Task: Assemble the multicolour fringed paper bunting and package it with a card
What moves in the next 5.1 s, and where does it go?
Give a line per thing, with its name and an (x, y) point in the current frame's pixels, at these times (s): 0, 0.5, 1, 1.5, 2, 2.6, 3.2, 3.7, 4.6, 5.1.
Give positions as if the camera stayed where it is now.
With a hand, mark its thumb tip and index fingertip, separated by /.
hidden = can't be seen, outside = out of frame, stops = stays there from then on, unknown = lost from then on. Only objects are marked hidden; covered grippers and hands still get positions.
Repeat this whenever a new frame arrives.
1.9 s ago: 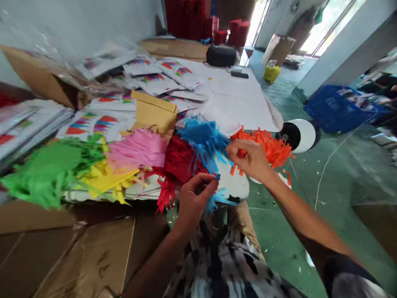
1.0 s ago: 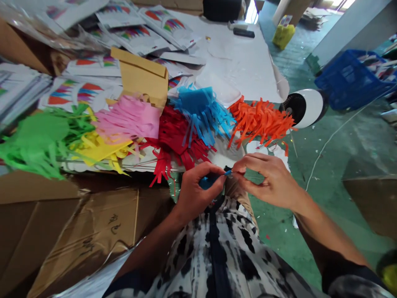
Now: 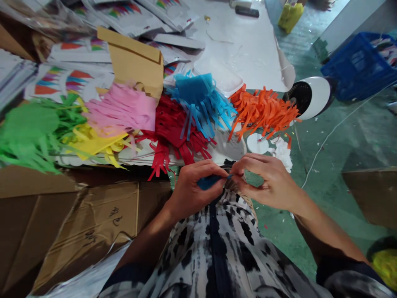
blue fringed paper tassel: (211, 181) (212, 179) (222, 176) (301, 70) (260, 95) stops
blue fringed paper sheet: hidden hidden hidden hidden (200, 98) (201, 94) (205, 100) (206, 101) hidden (261, 234)
left hand: (227, 180)/(231, 182) (232, 176)/(225, 174) (229, 171)/(227, 178) (214, 133)/(216, 133) (192, 85)/(191, 84) (202, 74)/(193, 74) (194, 84)/(188, 98) (192, 85)/(179, 98) (157, 50)/(154, 55) (222, 239)/(240, 225)
right hand: (238, 176)/(236, 179) (235, 176)/(234, 176) (248, 161)/(250, 162) (262, 119)/(257, 110) (255, 118)/(249, 106) (229, 79)/(225, 82) (218, 83)/(220, 93) (222, 83)/(223, 91) unknown

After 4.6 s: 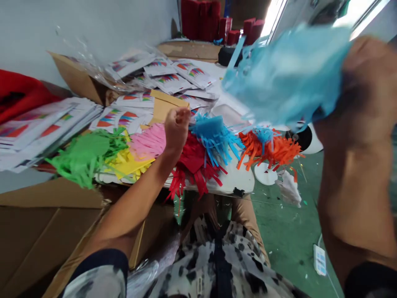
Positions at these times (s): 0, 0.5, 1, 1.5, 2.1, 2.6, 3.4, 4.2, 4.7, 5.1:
blue fringed paper sheet: (288, 76) (270, 259) (244, 198) (234, 186) (236, 181) (233, 182) (239, 181) (237, 180) (236, 180) (243, 180)
left hand: (192, 109)/(189, 110) (238, 256)/(252, 253) (226, 206)/(216, 214) (236, 207)/(243, 187) (229, 190)/(228, 189) (222, 178)/(219, 181) (232, 185)/(240, 177) (237, 200)/(244, 187) (219, 192)/(223, 188) (240, 200)/(242, 187)
right hand: (314, 79)/(310, 97) (283, 253)/(283, 241) (257, 183)/(260, 184) (246, 177)/(245, 172) (250, 190)/(247, 193) (246, 181)/(249, 184) (243, 174)/(247, 181) (251, 175)/(251, 172) (262, 196)/(250, 187) (259, 192)/(250, 189)

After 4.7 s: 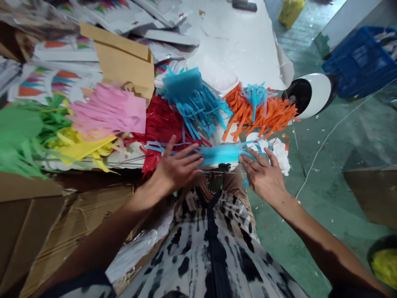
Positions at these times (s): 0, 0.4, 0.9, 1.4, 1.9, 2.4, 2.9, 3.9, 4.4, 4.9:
left hand: (201, 169)/(205, 164) (225, 175)/(227, 162) (213, 168)/(214, 166) (208, 157)/(202, 160) (218, 169)/(225, 164) (214, 172)/(224, 167) (212, 167)/(218, 165) (211, 156)/(207, 158) (217, 160)/(222, 157) (213, 160)/(219, 156)
right hand: (249, 168)/(237, 160) (245, 165)/(236, 162) (237, 168)/(234, 167) (233, 157)/(239, 160) (235, 166)/(227, 160) (242, 171)/(233, 164) (238, 165)/(233, 162) (239, 156)/(237, 160) (235, 159)/(231, 156) (243, 164)/(237, 158)

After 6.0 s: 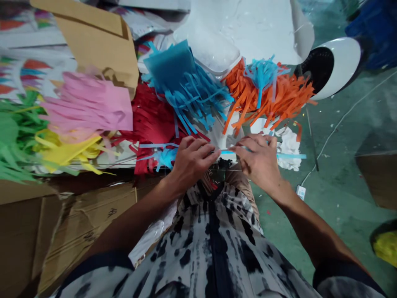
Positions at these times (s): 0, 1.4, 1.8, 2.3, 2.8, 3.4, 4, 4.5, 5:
blue fringed paper sheet: (226, 152) (215, 203) (204, 191) (189, 185) (183, 170) (183, 169) (192, 179) (194, 183) (202, 195)
left hand: (213, 155)/(220, 152) (221, 188)/(217, 190) (211, 178)/(209, 178) (202, 171)/(200, 168) (193, 149)/(194, 150) (192, 148)/(192, 148) (202, 168)/(202, 167) (210, 173)/(211, 171) (215, 172)/(214, 171)
right hand: (239, 153)/(231, 149) (220, 180)/(218, 182) (215, 185)/(211, 178) (200, 164)/(202, 169) (215, 58)/(220, 65) (203, 64)/(203, 72) (203, 157)/(198, 156) (213, 163)/(209, 162) (216, 165)/(214, 163)

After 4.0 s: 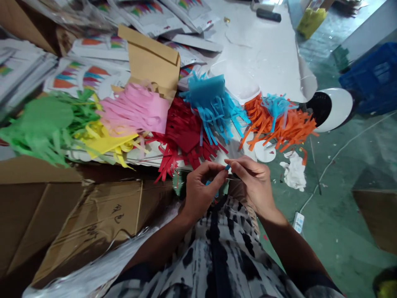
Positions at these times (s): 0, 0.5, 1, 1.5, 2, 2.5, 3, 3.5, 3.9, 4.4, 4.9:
blue fringed paper sheet: (218, 180) (221, 186) (226, 198) (226, 186) (229, 193) (229, 184) (231, 187) stops
left hand: (228, 172)/(226, 172) (235, 178)/(234, 177) (239, 177)/(235, 178) (240, 178)/(238, 180) (241, 177)/(237, 178) (239, 180)/(239, 181) (242, 185)/(243, 187) (242, 185)/(242, 187) (242, 188)/(242, 190) (245, 189)/(242, 187) (243, 188)/(240, 187)
right hand: (231, 164)/(227, 162) (239, 169)/(233, 169) (240, 172)/(236, 170) (242, 173)/(237, 173) (247, 172)/(243, 171) (247, 182)/(242, 174) (250, 186)/(249, 185) (249, 188)/(251, 187) (248, 189)/(257, 190) (251, 190)/(261, 194) (251, 187)/(260, 189)

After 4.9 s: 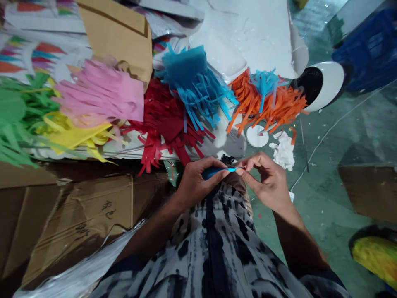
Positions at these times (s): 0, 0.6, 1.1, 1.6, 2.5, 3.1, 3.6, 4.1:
blue fringed paper sheet: (217, 172) (230, 167) (232, 149) (266, 61) (261, 80) stops
red fringed paper sheet: hidden hidden hidden hidden (148, 112) (135, 112) hidden (225, 159)
left hand: (230, 173)/(227, 172) (233, 171)/(230, 175) (224, 159)/(224, 170) (148, 138)/(155, 136) (145, 117)/(146, 114) (126, 113)/(127, 113) (141, 136)/(151, 136) (235, 155)/(264, 99)
right hand: (238, 171)/(246, 172) (241, 164)/(241, 167) (255, 125)/(248, 128) (253, 99)/(258, 81) (162, 118)/(154, 105) (96, 42)/(97, 54) unknown

